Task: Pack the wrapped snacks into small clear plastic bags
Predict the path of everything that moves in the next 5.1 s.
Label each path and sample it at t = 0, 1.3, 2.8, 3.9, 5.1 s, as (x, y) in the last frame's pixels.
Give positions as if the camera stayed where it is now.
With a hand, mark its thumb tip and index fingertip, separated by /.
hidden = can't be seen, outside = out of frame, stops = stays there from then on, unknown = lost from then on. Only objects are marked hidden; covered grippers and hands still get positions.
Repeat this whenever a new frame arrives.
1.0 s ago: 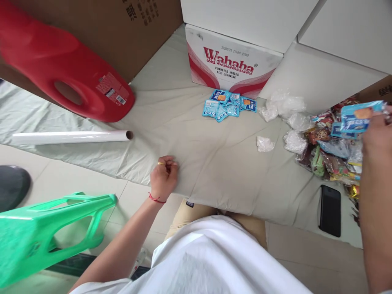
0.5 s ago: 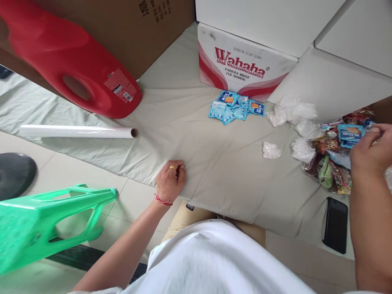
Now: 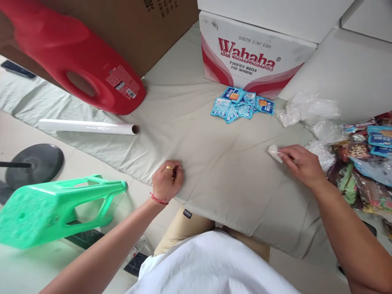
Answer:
clear plastic wrap sheet: (275, 153) (247, 155) (254, 162) (256, 164) (253, 161)
left hand: (179, 168)/(181, 167) (240, 141)/(235, 139) (250, 160)/(243, 159) (244, 149)/(242, 152) (242, 146)/(238, 149)
right hand: (280, 156)/(277, 154) (262, 165)/(265, 169) (272, 162)/(268, 150) (274, 162)/(272, 163) (271, 162)/(270, 162)

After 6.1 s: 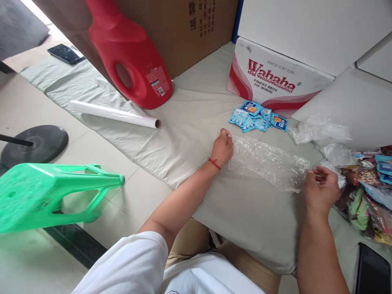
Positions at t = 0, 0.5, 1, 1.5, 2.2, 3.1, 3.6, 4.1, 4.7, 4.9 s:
clear plastic wrap sheet: (268, 163) (259, 159) (252, 184) (245, 195) (249, 199) (247, 204) (252, 204) (246, 190) (243, 180) (244, 181)
left hand: (234, 133)/(231, 138) (235, 131)/(231, 135) (246, 176)/(235, 173) (224, 165)/(225, 174) (207, 175)/(204, 191) (201, 179)/(208, 192) (208, 188)/(212, 199) (233, 165)/(231, 172) (226, 156)/(229, 153) (222, 152)/(227, 150)
right hand: (311, 170)/(316, 169) (255, 173)/(253, 173) (250, 186)/(248, 189) (256, 197)/(257, 197) (278, 179)/(281, 180) (218, 192)/(217, 173) (221, 160)/(215, 160) (198, 190)/(194, 185) (220, 236)/(211, 227) (227, 202)/(223, 192)

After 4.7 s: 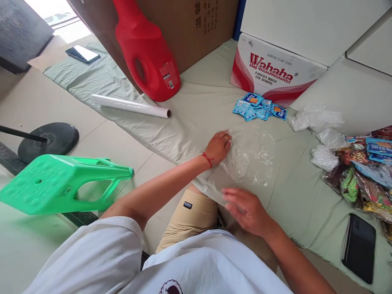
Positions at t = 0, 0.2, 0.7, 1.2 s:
left hand: (230, 140)/(233, 138) (227, 136)/(231, 136) (225, 133)/(231, 136) (233, 143)/(232, 139)
right hand: (228, 202)/(221, 195) (233, 176)/(229, 168) (223, 176)/(218, 176) (205, 191)/(203, 192)

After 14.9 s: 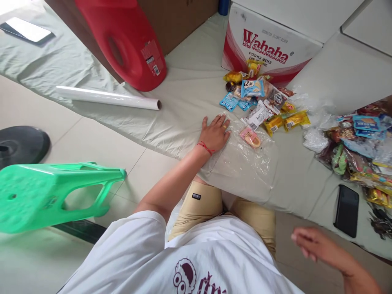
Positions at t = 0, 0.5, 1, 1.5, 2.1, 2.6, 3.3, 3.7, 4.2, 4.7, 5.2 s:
clear plastic wrap sheet: (242, 159) (242, 159) (242, 159) (242, 159) (242, 159) (240, 158) (237, 154) (246, 150) (242, 146) (241, 147) (244, 155)
pink wrapped snack: (251, 138) (251, 138) (260, 141) (240, 152) (238, 156) (238, 156) (238, 156) (238, 156) (238, 156) (238, 156) (234, 155)
left hand: (229, 131)/(231, 121) (229, 137)/(228, 124) (230, 137)/(229, 125) (229, 136)/(228, 124) (224, 135)/(225, 123) (204, 145)/(210, 141) (223, 199)/(224, 206) (232, 159)/(238, 151) (223, 152)/(231, 148) (222, 149)/(211, 127) (214, 147)/(214, 145)
right hand: (295, 225)/(296, 230) (275, 150)/(271, 151) (259, 146)/(263, 141) (241, 157)/(241, 146) (253, 199)/(251, 181) (268, 179)/(263, 174) (256, 144)/(253, 145) (262, 142)/(260, 141) (234, 134)/(236, 123) (235, 127)/(234, 128) (235, 167)/(227, 158)

